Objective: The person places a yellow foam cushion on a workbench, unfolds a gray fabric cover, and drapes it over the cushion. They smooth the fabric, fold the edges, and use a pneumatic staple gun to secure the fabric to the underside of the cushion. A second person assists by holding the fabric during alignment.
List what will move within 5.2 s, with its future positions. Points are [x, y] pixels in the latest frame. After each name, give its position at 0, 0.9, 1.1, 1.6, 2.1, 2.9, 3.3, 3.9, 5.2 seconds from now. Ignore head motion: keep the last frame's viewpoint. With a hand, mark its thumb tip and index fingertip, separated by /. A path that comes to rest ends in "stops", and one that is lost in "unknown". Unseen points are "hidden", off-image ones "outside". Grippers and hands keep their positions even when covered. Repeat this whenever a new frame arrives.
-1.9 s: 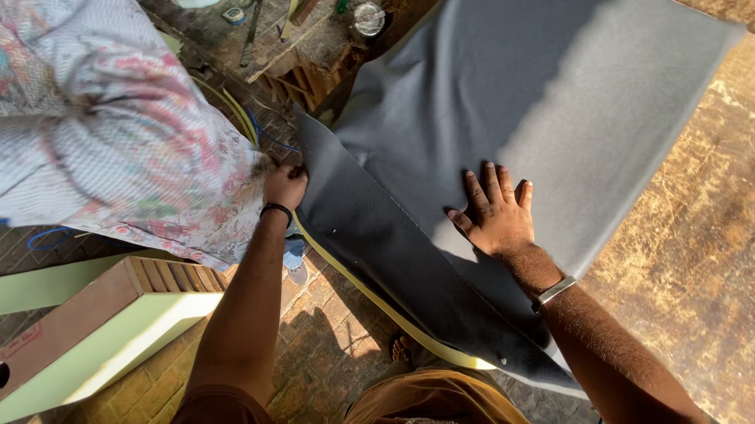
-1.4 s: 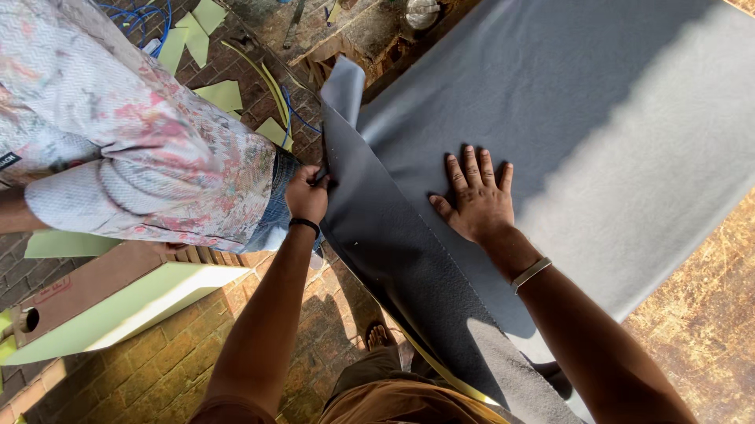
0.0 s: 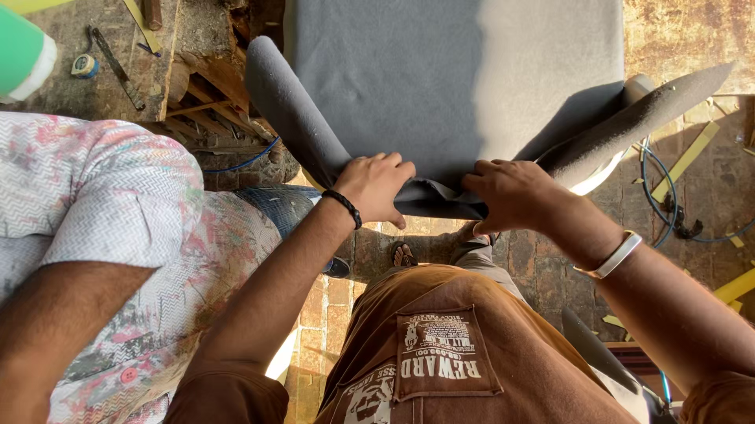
gray fabric cover: [454, 88] [450, 89] [450, 85] [439, 87] [442, 82] [465, 88] [471, 79] [451, 80] [450, 67]
left hand: [400, 226]/[405, 177] [417, 189]/[408, 177] [415, 193]/[407, 180] [396, 218]/[402, 206] [489, 194]/[497, 180] [540, 177]/[525, 166] [528, 198]/[523, 194] stops
right hand: [469, 231]/[472, 184] [464, 192]/[475, 173] [462, 192]/[475, 178] [527, 212]/[526, 195] [547, 186]/[529, 174] [565, 166]/[550, 140] [601, 159]/[584, 154] [606, 159]/[594, 160] [588, 75]/[565, 81]

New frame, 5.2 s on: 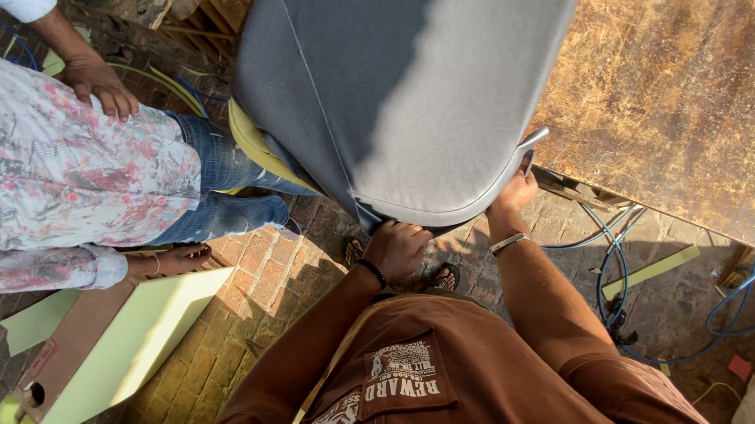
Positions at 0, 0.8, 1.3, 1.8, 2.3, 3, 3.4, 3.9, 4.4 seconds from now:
gray fabric cover: [401, 94] [397, 82] [379, 36] [374, 20] [365, 7] [373, 7] [368, 7] [370, 8] [384, 46]
left hand: [420, 243]/[421, 242] [285, 163]/[234, 158] [274, 156]/[254, 155] [236, 146]/[221, 151] [229, 122]/[223, 136] [237, 128]/[221, 129] [232, 129]/[229, 139] [219, 127]/[220, 132] [227, 116]/[234, 125]
right hand: [524, 156]/[506, 153] [520, 168]/[530, 171] [319, 104]/[311, 91] [294, 105]/[293, 101] [272, 142]/[250, 131] [233, 109]/[223, 99] [216, 102]/[242, 87] [210, 105]/[228, 91] [282, 157]/[258, 125]

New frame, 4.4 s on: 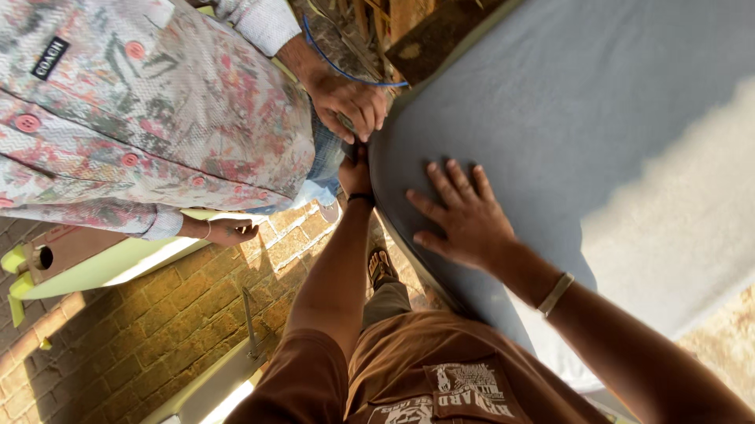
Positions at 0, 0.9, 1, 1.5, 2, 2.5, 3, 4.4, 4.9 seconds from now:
gray fabric cover: [578, 177] [555, 246] [558, 229] [554, 215] [567, 214] [585, 208] [633, 192] [697, 102] [707, 106]
left hand: [362, 138]/[361, 144] [421, 276]/[424, 280] [425, 272]/[428, 279] [425, 271]/[434, 274] [429, 268]/[431, 274] [420, 286]/[415, 272] [528, 263]/[545, 214] outside outside
right hand: [418, 241]/[407, 193] [441, 304]/[455, 277] [439, 338]/[438, 326] [533, 378]/[560, 378] [681, 386]/[670, 367] [665, 360]/[643, 345] [645, 343]/[634, 345] outside outside

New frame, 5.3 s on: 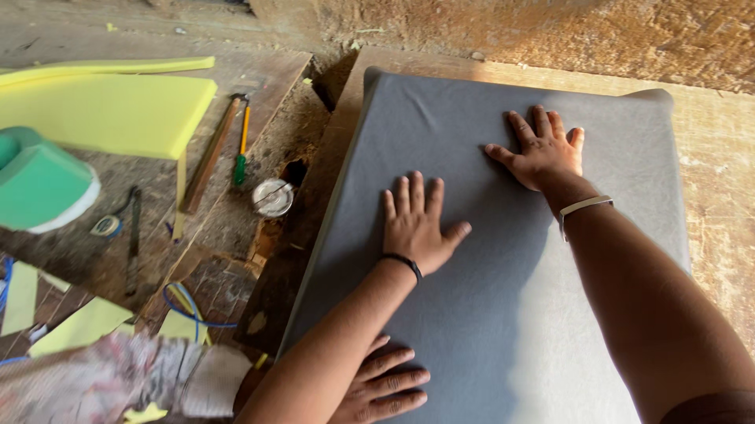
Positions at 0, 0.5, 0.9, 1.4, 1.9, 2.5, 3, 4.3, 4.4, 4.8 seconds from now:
gray fabric cover: [495, 265] [470, 287] [470, 305] [469, 314] [460, 335] stops
left hand: [466, 223]/[434, 178] [485, 292]/[453, 236] [506, 336]/[486, 288] outside outside outside outside outside outside outside
right hand: [487, 148]/[513, 111] [481, 203]/[497, 163] [531, 387]/[540, 323] [536, 390]/[552, 331] outside outside outside outside outside outside

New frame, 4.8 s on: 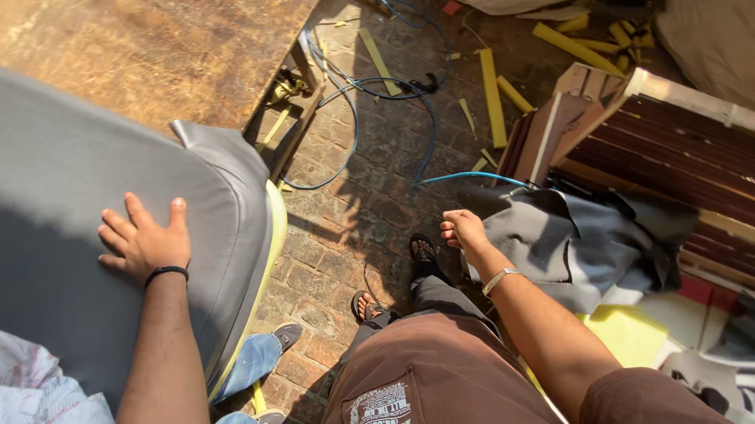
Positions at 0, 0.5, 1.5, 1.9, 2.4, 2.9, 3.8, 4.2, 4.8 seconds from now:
gray fabric cover: [100, 230] [100, 230] [100, 230] [100, 230] [100, 230] [100, 230] [100, 230] [100, 230] [72, 247]
blue pneumatic staple gun: hidden hidden [549, 196] [541, 196] hidden hidden outside [158, 67] [158, 63]
left hand: [182, 204]/[126, 195] [237, 214]/[190, 195] [259, 231]/[172, 210] [259, 220]/[174, 200] [258, 220]/[178, 201] [219, 192]/[170, 192] [160, 140]/[118, 133] [140, 158]/[103, 150] [143, 164]/[98, 169]
right hand: [445, 211]/[444, 212] [511, 255]/[513, 254] [564, 196]/[559, 206] [550, 190]/[545, 198] unknown

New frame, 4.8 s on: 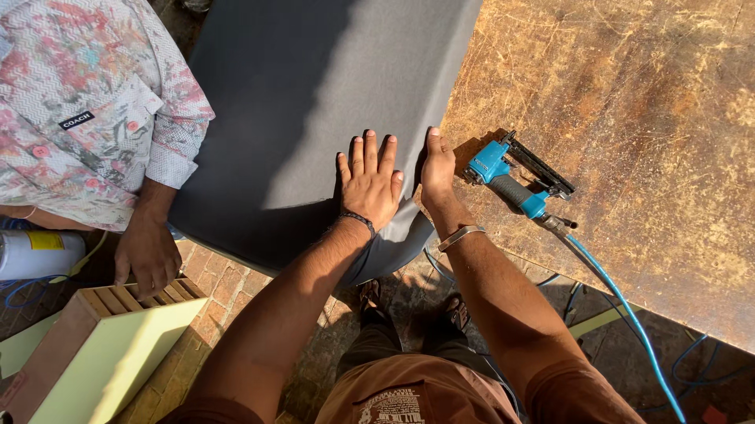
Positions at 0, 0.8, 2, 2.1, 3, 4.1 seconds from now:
gray fabric cover: [324, 118] [321, 118] [314, 123] [313, 123] [329, 93] [324, 59]
blue pneumatic staple gun: [516, 179] [513, 177] [446, 212] [443, 219] [527, 193] [505, 164]
left hand: [400, 174]/[390, 136] [404, 186]/[405, 133] [387, 206]/[400, 131] [394, 201]/[399, 131] [415, 169]/[401, 125] [445, 84]/[421, 42]
right hand: [435, 120]/[417, 126] [486, 182]/[510, 168] [426, 213]/[435, 219] [425, 221]/[432, 227] [500, 212]/[517, 173] [482, 193]/[502, 158]

